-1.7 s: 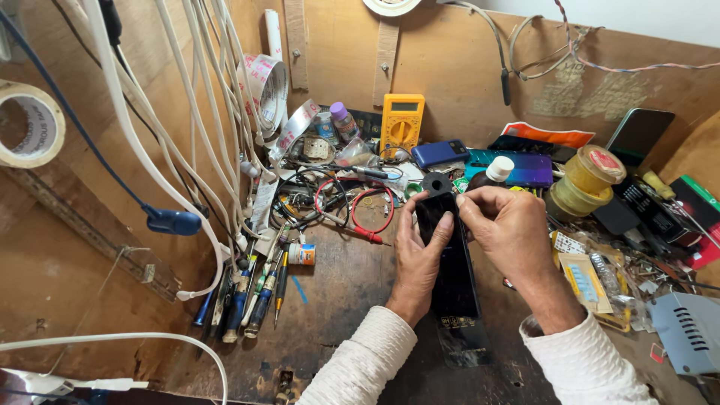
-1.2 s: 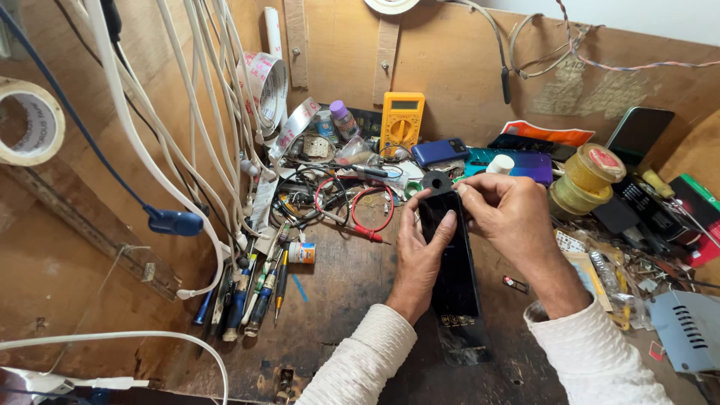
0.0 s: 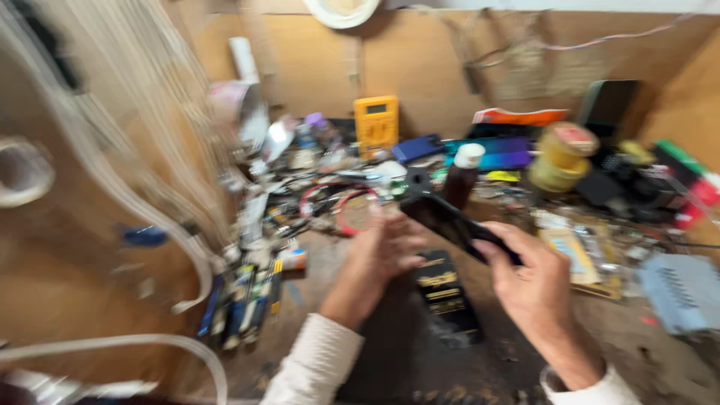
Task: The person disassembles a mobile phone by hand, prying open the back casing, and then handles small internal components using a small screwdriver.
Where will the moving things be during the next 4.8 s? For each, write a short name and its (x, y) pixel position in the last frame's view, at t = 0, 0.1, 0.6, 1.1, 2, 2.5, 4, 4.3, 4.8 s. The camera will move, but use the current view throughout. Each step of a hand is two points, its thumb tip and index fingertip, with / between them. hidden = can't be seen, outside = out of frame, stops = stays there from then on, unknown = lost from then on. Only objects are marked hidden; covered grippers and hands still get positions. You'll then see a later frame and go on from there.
black smartphone: (459, 228) (445, 236) (409, 245) (412, 240) (424, 248) (425, 250) (432, 267) (433, 268) (429, 264)
left hand: (374, 209)/(408, 217) (374, 220)/(407, 235) (352, 258)/(342, 242) (366, 233)/(357, 215) (405, 204)/(398, 194) (410, 205)/(401, 196) (410, 212)/(413, 207) stops
right hand: (484, 243)/(484, 224) (474, 247)/(473, 227) (440, 257)/(438, 240) (429, 255)/(433, 236) (432, 225)/(432, 219) (433, 226)/(436, 225) (438, 237)/(439, 236) (438, 237)/(438, 236) (434, 233)/(433, 236)

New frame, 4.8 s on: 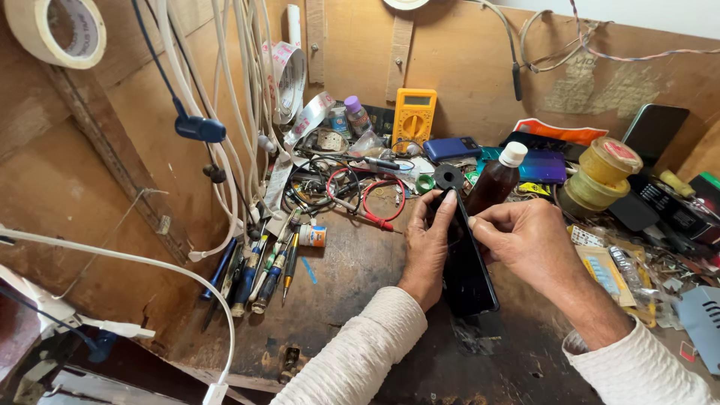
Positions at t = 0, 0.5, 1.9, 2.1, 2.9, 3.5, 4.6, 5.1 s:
left hand: (451, 198)/(451, 195) (450, 197)/(450, 194) (445, 195)/(445, 191) (443, 195)/(444, 192) (436, 195)/(441, 190) (436, 195)/(441, 189) (440, 194)/(446, 191) (443, 194)/(447, 192)
right hand: (475, 222)/(472, 227) (473, 217)/(470, 227) (466, 212)/(463, 211) (464, 210)/(463, 209) (459, 207)/(459, 201) (459, 202)/(454, 183) (449, 180)/(444, 188) (453, 178)/(450, 186)

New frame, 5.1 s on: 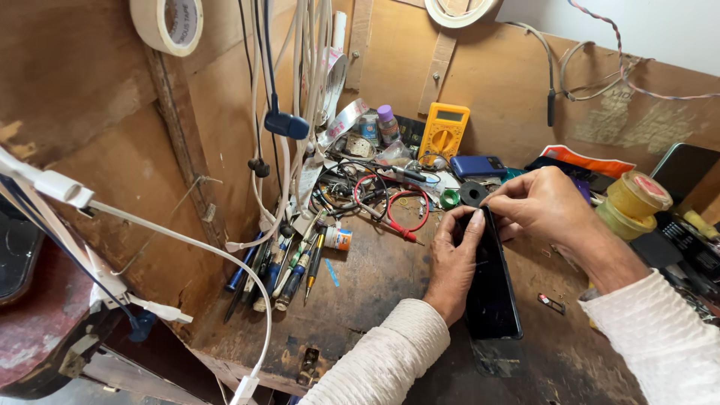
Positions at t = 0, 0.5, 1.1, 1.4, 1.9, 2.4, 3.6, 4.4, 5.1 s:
black smartphone: (489, 277) (490, 241) (505, 229) (505, 230) (516, 240) (476, 229) (481, 246) (480, 245) (484, 241)
left hand: (481, 216)/(483, 214) (525, 234)/(478, 183) (520, 260)/(492, 192) (521, 262)/(492, 195) (533, 273)/(505, 213) (505, 219)/(457, 184) (439, 190)/(473, 172) (442, 186)/(478, 171) (446, 193)/(479, 179)
right hand: (490, 202)/(485, 209) (530, 197)/(515, 192) (549, 242)/(532, 221) (546, 240)/(530, 228) (544, 217)/(526, 209) (516, 253)/(509, 231) (489, 310)/(490, 260) (479, 314)/(498, 264) (467, 289)/(482, 234)

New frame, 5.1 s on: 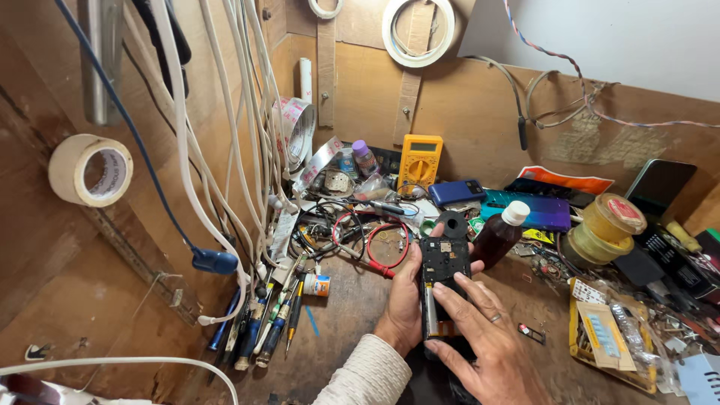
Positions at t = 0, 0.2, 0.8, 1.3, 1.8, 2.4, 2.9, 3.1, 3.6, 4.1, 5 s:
black smartphone: (448, 290) (449, 298) (447, 305) (445, 307) (445, 307) (455, 297) stops
left hand: (411, 242)/(443, 223) (413, 246)/(441, 228) (417, 251)/(438, 232) (418, 254)/(437, 236) (417, 253)/(438, 237) (412, 241)/(450, 228) (421, 244)/(450, 233) (421, 244)/(450, 233) (422, 245)/(451, 237) (447, 261)/(453, 237) (444, 258)/(447, 235)
right hand: (433, 343)/(442, 288) (443, 328)/(450, 290) (442, 287)/(444, 280) (437, 290)/(442, 282) (445, 285)/(451, 277) (475, 301)/(477, 297) (473, 309)/(476, 305) (474, 308)/(477, 303) (473, 310)/(475, 304) (475, 310)/(478, 304) (479, 306)/(475, 296)

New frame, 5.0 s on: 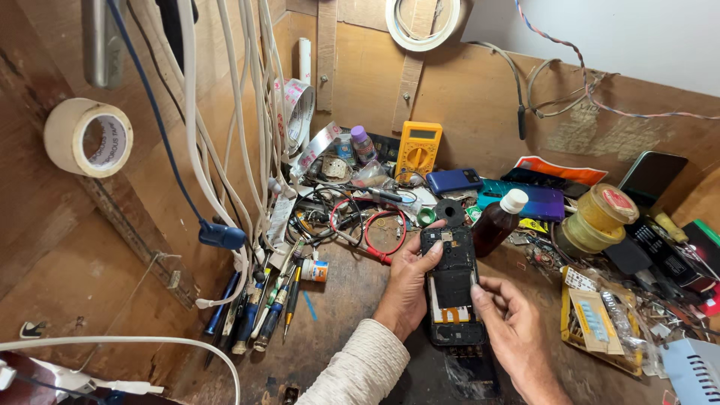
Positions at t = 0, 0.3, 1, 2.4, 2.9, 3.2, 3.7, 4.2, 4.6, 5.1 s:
black smartphone: (453, 287) (454, 288) (452, 284) (451, 285) (453, 284) (452, 280) (449, 279) (450, 276) (452, 283) (438, 288)
left hand: (442, 244)/(445, 221) (438, 243)/(448, 222) (428, 238)/(440, 220) (424, 238)/(439, 232) (402, 227)/(439, 219) (406, 230)/(440, 214) (414, 231)/(457, 234) (414, 232)/(455, 234) (403, 229)/(396, 213) (352, 293)/(350, 264)
right hand: (474, 292)/(470, 283) (474, 297)/(472, 284) (483, 300)/(477, 285) (471, 314)/(471, 285) (483, 310)/(473, 291) (484, 305)/(472, 288) (480, 306)/(465, 289) (480, 309)/(466, 294) (481, 308)/(476, 297) (460, 307)/(460, 300)

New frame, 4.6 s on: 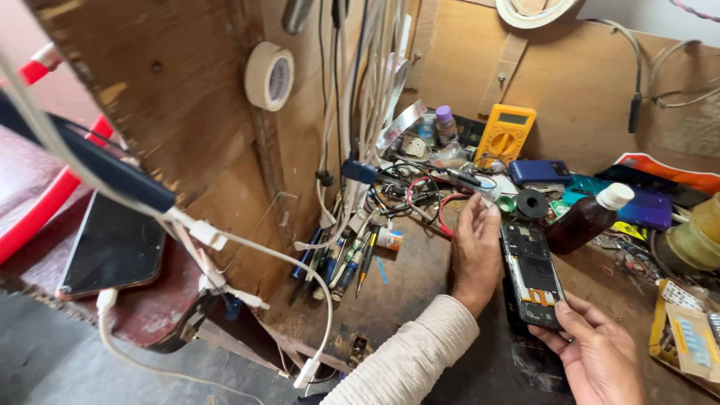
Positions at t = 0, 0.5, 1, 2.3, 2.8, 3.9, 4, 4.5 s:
black smartphone: (532, 276) (516, 278) (517, 281) (515, 280) (522, 282) (517, 271) (518, 273) (566, 275)
small screwdriver with yellow cap: hidden hidden (346, 238) (430, 255) (500, 271) (548, 274) (552, 275) (562, 296)
white charging cable: hidden hidden hidden (419, 156) (440, 198) hidden hidden hidden
left hand: (493, 208)/(485, 193) (437, 260)/(438, 232) (348, 253)/(344, 246) (424, 264)/(429, 229) (506, 261)/(495, 264) (461, 260)/(462, 251) (466, 259)/(468, 252) (496, 225)/(519, 231)
right hand: (563, 305)/(557, 294) (540, 300)/(539, 294) (528, 299)/(538, 294) (533, 294)/(558, 287) (533, 298)/(531, 284) (502, 289)/(553, 274) (504, 289)/(558, 273) (609, 286)/(566, 277)

